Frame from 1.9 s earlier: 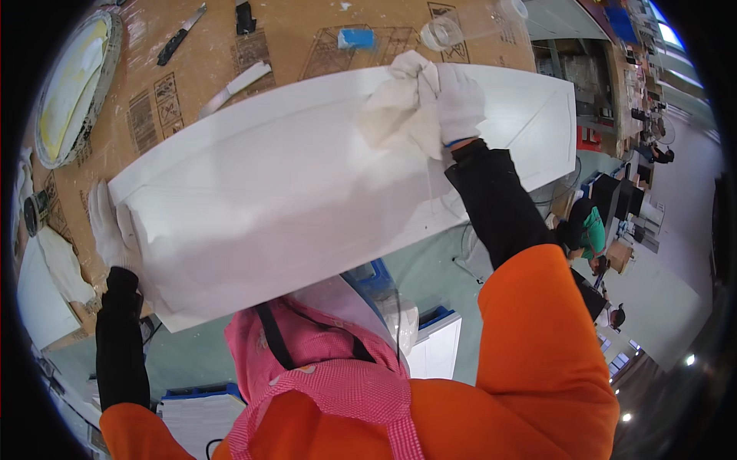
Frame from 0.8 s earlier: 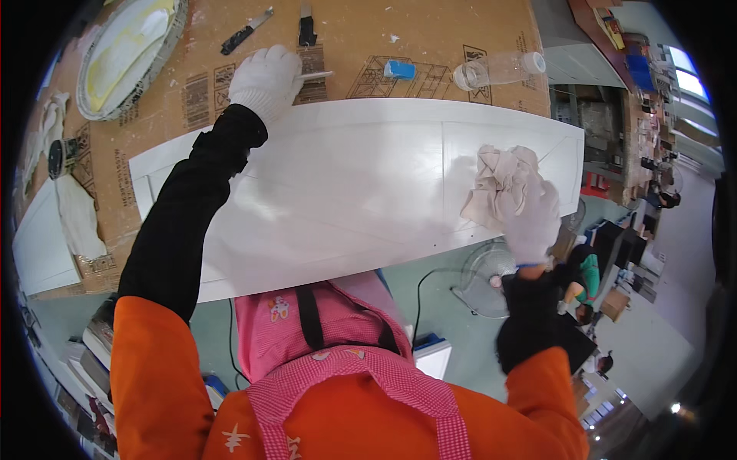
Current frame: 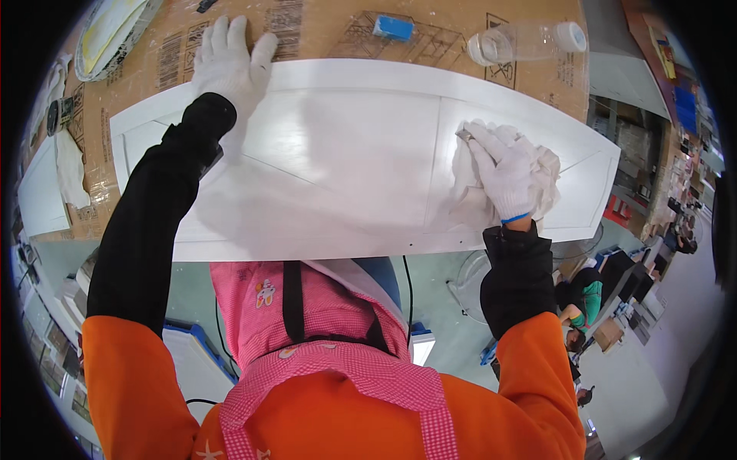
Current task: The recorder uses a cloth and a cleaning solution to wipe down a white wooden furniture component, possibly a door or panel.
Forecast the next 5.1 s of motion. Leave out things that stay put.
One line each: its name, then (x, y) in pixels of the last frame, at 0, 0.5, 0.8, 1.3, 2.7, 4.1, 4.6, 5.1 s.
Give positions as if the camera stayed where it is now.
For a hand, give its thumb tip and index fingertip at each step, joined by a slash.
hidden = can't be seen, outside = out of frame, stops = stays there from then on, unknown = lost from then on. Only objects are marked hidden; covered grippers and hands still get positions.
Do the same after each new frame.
white-handled scraper blade: (465, 136) (448, 143) (446, 142) (446, 137) (448, 131) hidden hidden (297, 59)
left hand: (267, 42)/(238, 14) (253, 43)/(228, 16) (250, 43)/(229, 16) unknown
right hand: (476, 143)/(471, 126) (474, 157)/(461, 135) (470, 154)/(462, 134) (467, 151)/(461, 131) (465, 149)/(453, 128) (459, 202)/(437, 186) (463, 195)/(449, 175) (354, 57)/(359, 46)

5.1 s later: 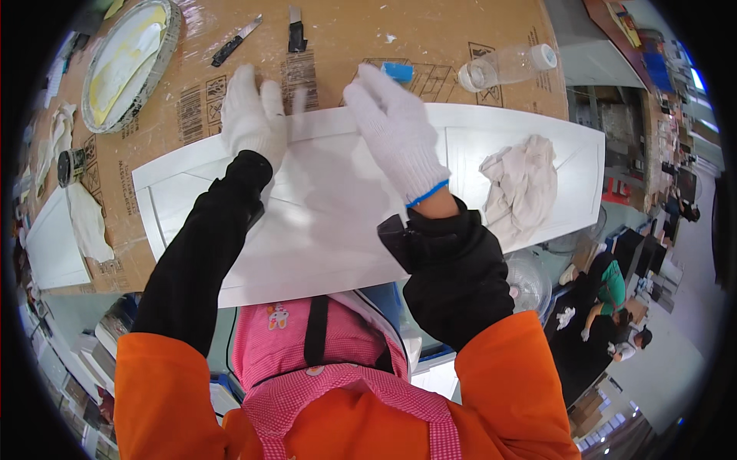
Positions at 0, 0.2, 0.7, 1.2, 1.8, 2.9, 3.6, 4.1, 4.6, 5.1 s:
off-white cloth rag: (521, 187) (504, 167) (505, 186) (435, 347) (452, 265) (473, 216) (499, 241) (474, 219) (484, 185) (489, 241)
white-handled scraper blade: (298, 106) (227, 64) (239, 65) (246, 66) (244, 67) (255, 64) (251, 65) (254, 61) (255, 74) (255, 74)
left hand: (270, 86)/(249, 69) (242, 89)/(233, 74) (267, 93)/(261, 70) (271, 103)/(269, 80) (272, 98)/(276, 84) (276, 98)/(286, 85) (278, 99)/(283, 86) (282, 97)/(287, 84) (281, 100)/(280, 86) (405, 122)/(384, 52)
right hand: (360, 101)/(360, 90) (462, 145)/(479, 123) (504, 169)/(512, 157) (444, 324)/(445, 311) (446, 263)/(453, 254) (462, 223)/(468, 206) (501, 227)/(511, 220) (471, 206)/(481, 202) (484, 166)/(499, 152) (489, 219)/(510, 212)

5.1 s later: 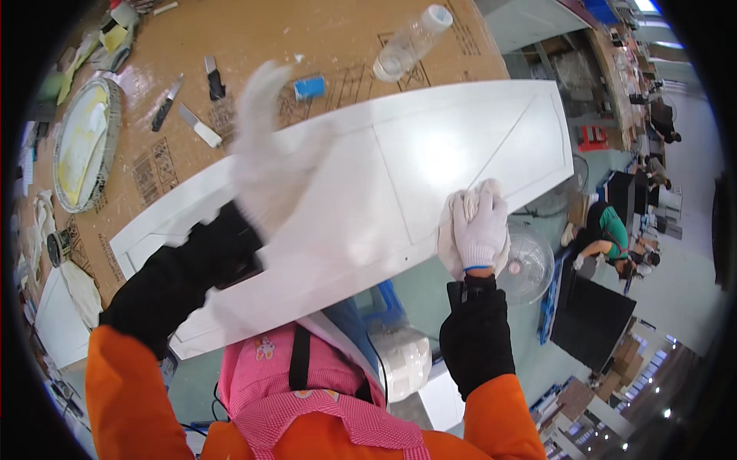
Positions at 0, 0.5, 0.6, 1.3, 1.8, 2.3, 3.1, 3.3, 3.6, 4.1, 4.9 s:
off-white cloth rag: (465, 224) (481, 205) (480, 205) (487, 202) (485, 203) (466, 248) (437, 244) (439, 236) (443, 223) (446, 203) (444, 194)
clear plastic bottle with white cap: (411, 44) (435, 106) (424, 170) (422, 285) (433, 273) (389, 280) (213, 241) (218, 236) (216, 242) (220, 244) (225, 242)
left hand: (326, 128)/(287, 70) (433, 145)/(429, 96) (424, 221)/(409, 193) (437, 290)/(424, 282) (447, 270)/(430, 265) (383, 313)/(370, 278) (229, 250)/(217, 217) (249, 234)/(244, 200) (251, 218)/(248, 185) (259, 219)/(255, 186) (267, 215)/(262, 185)
right hand: (461, 202)/(482, 190) (484, 173)/(497, 168) (484, 175)/(498, 173) (488, 175)/(501, 178) (487, 176)/(499, 179) (467, 222)/(477, 217) (436, 231)/(436, 219) (440, 220)/(442, 209) (441, 203)/(445, 198) (447, 183)/(453, 171) (442, 174)/(448, 169)

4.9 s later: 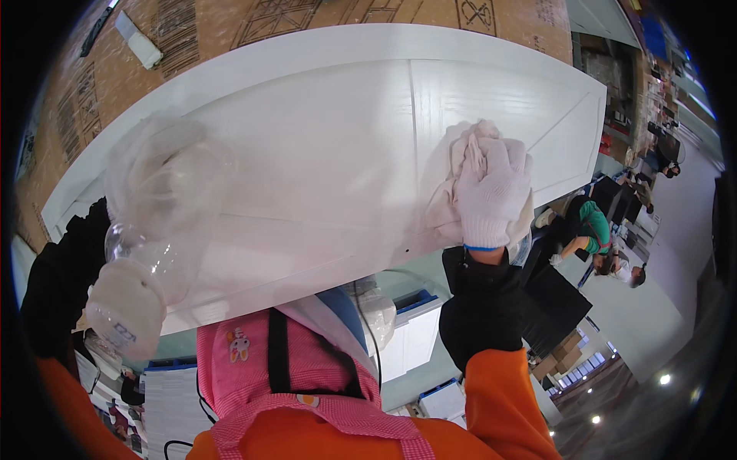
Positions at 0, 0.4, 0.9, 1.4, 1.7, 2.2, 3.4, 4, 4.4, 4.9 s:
off-white cloth rag: (465, 178) (462, 183) (480, 185) (477, 176) (460, 183) (469, 160) (502, 166) (462, 169) (587, 143) (493, 112)
clear plastic bottle with white cap: (153, 253) (167, 248) (169, 242) (164, 243) (176, 244) (177, 241) hidden hidden (162, 203) (134, 215)
left hand: (219, 181)/(213, 137) (215, 178)/(212, 136) (222, 180)/(217, 136) (206, 205)/(206, 153) (197, 205)/(196, 141) (205, 199)/(201, 143) unknown
right hand: (470, 153)/(478, 149) (464, 156)/(469, 147) (486, 159)/(497, 142) (486, 144)/(501, 135) (463, 151)/(478, 141) (472, 123)/(486, 121) (504, 135)/(514, 128) (451, 148)/(461, 124) (614, 134)/(614, 120) (505, 95)/(520, 79)

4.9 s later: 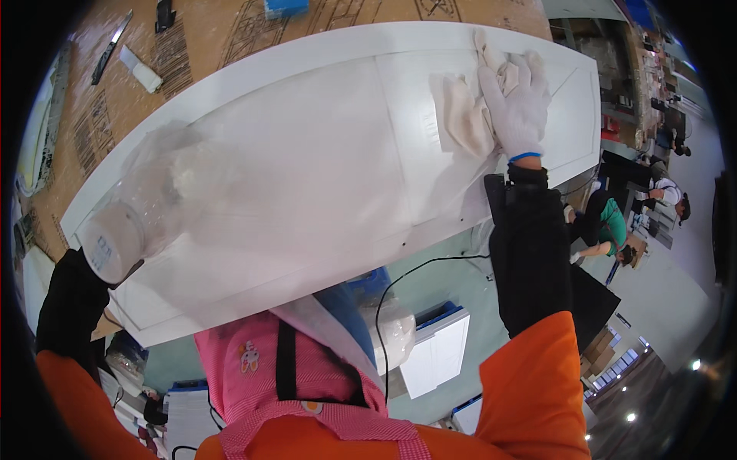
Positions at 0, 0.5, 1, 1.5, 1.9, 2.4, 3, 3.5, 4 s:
off-white cloth rag: (479, 101) (399, 119) (540, 123) (552, 156) (503, 163) (483, 172) (525, 167) (581, 147) (531, 187)
clear plastic bottle with white cap: (144, 213) (162, 208) (163, 210) (166, 221) (145, 231) (147, 231) (129, 235) (135, 216) (146, 212)
left hand: (200, 199)/(195, 158) (206, 183)/(202, 145) (207, 176)/(199, 141) (207, 177)/(198, 147) (195, 192)/(190, 166) (184, 193)/(180, 160) (176, 188)/(176, 156) (191, 183)/(195, 149) (203, 176)/(204, 152)
right hand: (488, 82)/(499, 64) (387, 91)/(386, 65) (512, 118)/(528, 95) (555, 144)/(569, 132) (515, 139)/(527, 111) (501, 159)/(511, 126) (522, 161)/(530, 132) (580, 150)/(591, 138) (541, 179)/(550, 157)

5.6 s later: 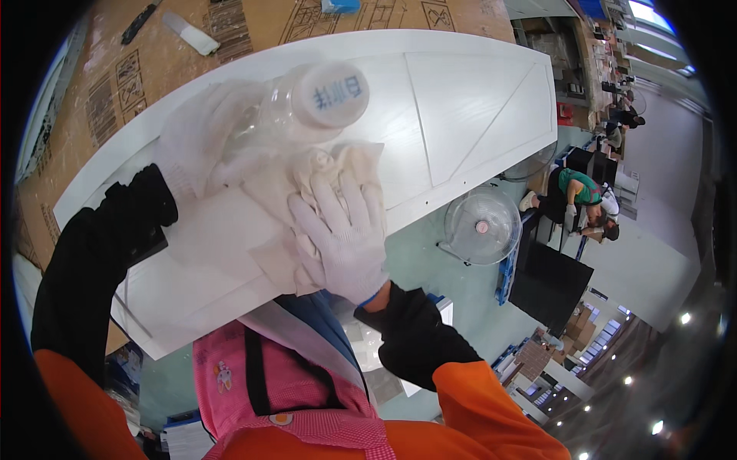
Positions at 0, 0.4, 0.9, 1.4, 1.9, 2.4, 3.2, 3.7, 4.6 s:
off-white cloth rag: (320, 207) (316, 217) (304, 201) (434, 183) (145, 163) (442, 135) (172, 149) (305, 221) (212, 188)
clear plastic bottle with white cap: (294, 109) (275, 106) (74, 280) (98, 282) (93, 282) (101, 292) (103, 257) (92, 304) (72, 303)
white wooden door panel: (322, 159) (322, 159) (322, 159) (322, 159) (322, 159) (322, 159) (353, 159) (353, 176) (342, 178)
left hand: (260, 153)/(261, 90) (288, 144)/(273, 82) (121, 243)/(101, 208) (127, 247)/(114, 212) (129, 245)/(118, 212) (132, 255)/(124, 223) (117, 260)/(104, 228) (110, 282)/(90, 248) (92, 255)/(71, 220)
right hand: (301, 239)/(300, 203) (326, 224)/(321, 182) (280, 225)/(278, 186) (424, 203)/(428, 177) (133, 229)/(114, 194) (432, 145)/(432, 108) (163, 187)/(160, 127) (294, 219)/(298, 184) (210, 212)/(206, 170)

